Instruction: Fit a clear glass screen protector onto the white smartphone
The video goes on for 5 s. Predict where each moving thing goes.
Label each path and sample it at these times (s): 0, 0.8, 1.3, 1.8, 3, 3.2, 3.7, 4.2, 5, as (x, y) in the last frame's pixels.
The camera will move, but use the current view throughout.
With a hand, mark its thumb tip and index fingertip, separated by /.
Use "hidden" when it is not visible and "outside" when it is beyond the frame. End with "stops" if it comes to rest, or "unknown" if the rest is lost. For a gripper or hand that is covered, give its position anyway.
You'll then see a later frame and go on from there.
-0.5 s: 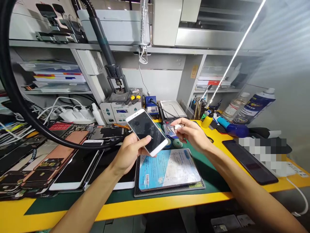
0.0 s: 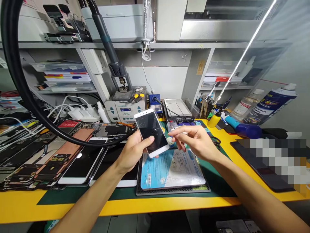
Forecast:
white smartphone: (152, 133) (155, 136) (167, 150) (165, 154) (163, 143) (162, 143) (157, 138) (148, 130) (147, 129)
small white cleaning wipe: (170, 140) (161, 147) (171, 125) (154, 136) (156, 144) (153, 149) (152, 161) (156, 149) (172, 132)
left hand: (157, 136)/(156, 134) (160, 142)/(160, 139) (174, 157)/(174, 146) (170, 157)/(172, 147) (159, 145)/(168, 142) (159, 138)/(173, 143) (156, 136)/(158, 136) (147, 128)/(153, 125) (146, 129)/(150, 126)
right hand: (176, 135)/(170, 136) (167, 147)/(165, 148) (174, 128)/(175, 130) (160, 139)/(159, 141) (158, 146)/(159, 149) (159, 147)/(157, 150) (154, 160)/(155, 160) (163, 149)/(164, 154) (174, 133)/(177, 137)

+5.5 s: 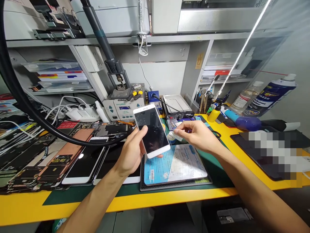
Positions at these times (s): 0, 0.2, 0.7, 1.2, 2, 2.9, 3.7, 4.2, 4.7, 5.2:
white smartphone: (152, 131) (153, 132) (157, 135) (160, 138) (160, 138) (161, 139) (153, 143) (161, 158) stops
small white cleaning wipe: (172, 134) (177, 144) (182, 155) stops
clear glass screen protector: hidden hidden hidden hidden (161, 138) (162, 136) (184, 117) (187, 118) (174, 122) (165, 134)
left hand: (149, 128)/(155, 124) (151, 129)/(156, 124) (156, 131)/(160, 126) (160, 133)/(164, 128) (160, 133)/(163, 128) (153, 127)/(164, 124) (149, 130)/(160, 130) (155, 140)/(160, 152) (156, 132)/(154, 136) (153, 121)/(158, 128)
right hand: (175, 131)/(178, 137) (177, 140)/(178, 145) (175, 133)/(176, 139) (171, 134)/(172, 137) (173, 135)/(173, 138) (175, 136)/(176, 139) (195, 116)/(195, 118) (193, 120)/(192, 121) (195, 121)/(191, 124) (179, 139)/(172, 137)

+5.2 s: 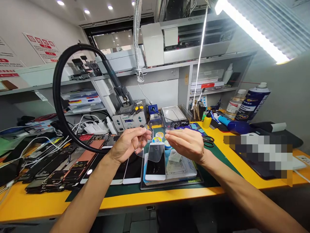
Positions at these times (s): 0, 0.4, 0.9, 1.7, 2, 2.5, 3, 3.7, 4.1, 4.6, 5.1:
small white cleaning wipe: (175, 157) (175, 157) (173, 157) (168, 131) (161, 132) (157, 134) (172, 124) (171, 127) (158, 137) (170, 132) (158, 137)
clear glass screen protector: (156, 138) (156, 138) (150, 133) (154, 139) (155, 139) (157, 139) (159, 137) (159, 137) (158, 138) (159, 137) (157, 138)
left hand: (146, 128)/(151, 133) (152, 133)/(154, 135) (145, 131)/(147, 132) (152, 135)/(151, 134) (154, 136)/(153, 133) (157, 142)/(159, 136) (159, 141)/(158, 136) (159, 139)/(157, 137) (158, 143)/(158, 135) (159, 140)/(158, 135) (159, 144)/(158, 133)
right hand: (168, 142)/(164, 141) (169, 140)/(162, 138) (175, 156)/(173, 156) (170, 131)/(170, 132) (162, 135)/(162, 131) (161, 138)/(159, 138) (174, 126)/(174, 127) (172, 128)/(172, 129) (160, 141)/(159, 142) (170, 131)/(171, 132) (160, 140)/(160, 141)

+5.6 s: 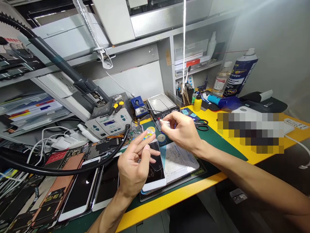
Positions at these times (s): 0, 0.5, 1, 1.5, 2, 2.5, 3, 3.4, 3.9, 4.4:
small white cleaning wipe: (164, 124) (161, 123) (151, 131) (159, 121) (162, 119) (159, 128) (157, 126) (159, 125) (169, 114) (163, 119)
clear glass screen protector: (150, 140) (149, 145) (148, 146) (149, 145) (150, 146) (150, 148) (151, 148) (150, 146) stops
left hand: (151, 144)/(147, 133) (146, 144)/(141, 133) (149, 143)/(147, 134) (147, 142)/(145, 134) (148, 143)/(146, 134) (149, 143)/(148, 135) (151, 144)/(149, 135) (153, 142)/(150, 133) (147, 141)/(145, 132) (145, 141)/(142, 131)
right hand: (163, 123)/(164, 124) (159, 120)/(160, 120) (155, 135)/(152, 133) (160, 121)/(160, 122) (161, 119)/(162, 121) (161, 123)/(159, 125) (156, 132)/(159, 124) (155, 127)/(162, 119) (166, 112)/(172, 110) (164, 119)/(162, 114)

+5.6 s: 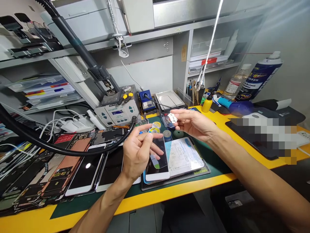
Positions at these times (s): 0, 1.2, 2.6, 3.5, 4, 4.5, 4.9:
small white cleaning wipe: (172, 118) (169, 126) (161, 130) (164, 122) (168, 120) (161, 134) (170, 120)
clear glass screen protector: (155, 138) (151, 133) (150, 130) (148, 125) (150, 125) (148, 126) (145, 123)
left hand: (154, 132)/(152, 127) (148, 128)/(151, 124) (148, 127)/(150, 124) (151, 130)/(154, 126) (153, 131)/(155, 126) (152, 129)/(153, 125) (149, 129)/(151, 125)
right hand: (174, 117)/(172, 112) (167, 123)/(167, 122) (163, 129)/(163, 130) (166, 124)/(165, 122) (169, 120)/(170, 121) (166, 134)/(167, 138) (171, 121)/(174, 123)

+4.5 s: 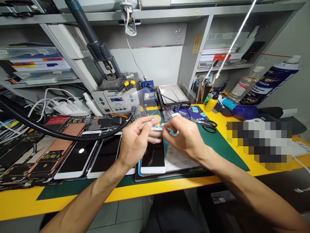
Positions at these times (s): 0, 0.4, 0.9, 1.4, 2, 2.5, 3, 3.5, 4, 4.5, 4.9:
small white cleaning wipe: (162, 127) (173, 114) (151, 136) (168, 121) (170, 113) (169, 116) (170, 116) (165, 120) (167, 120) (173, 113) (167, 117)
clear glass screen protector: (150, 117) (147, 114) (145, 114) (146, 113) (146, 111) (146, 111) (146, 112) (145, 112) (146, 112) (143, 111) (141, 112)
left hand: (154, 121)/(154, 117) (151, 120)/(152, 116) (152, 120)/(152, 116) (152, 120)/(152, 115) (150, 119)/(151, 115) (148, 119)/(149, 114) (150, 119)/(151, 115) (151, 121)/(151, 116) (153, 121)/(152, 116) (146, 117)/(147, 113) (145, 116)/(146, 112)
right hand: (167, 128)/(168, 133) (174, 115)/(177, 118) (156, 139)/(155, 143) (171, 122)/(172, 125) (172, 116)/(174, 113) (171, 113)/(170, 115) (171, 115)/(169, 116) (164, 123)/(165, 117) (166, 123)/(168, 117) (175, 112)/(177, 110) (170, 115)/(170, 114)

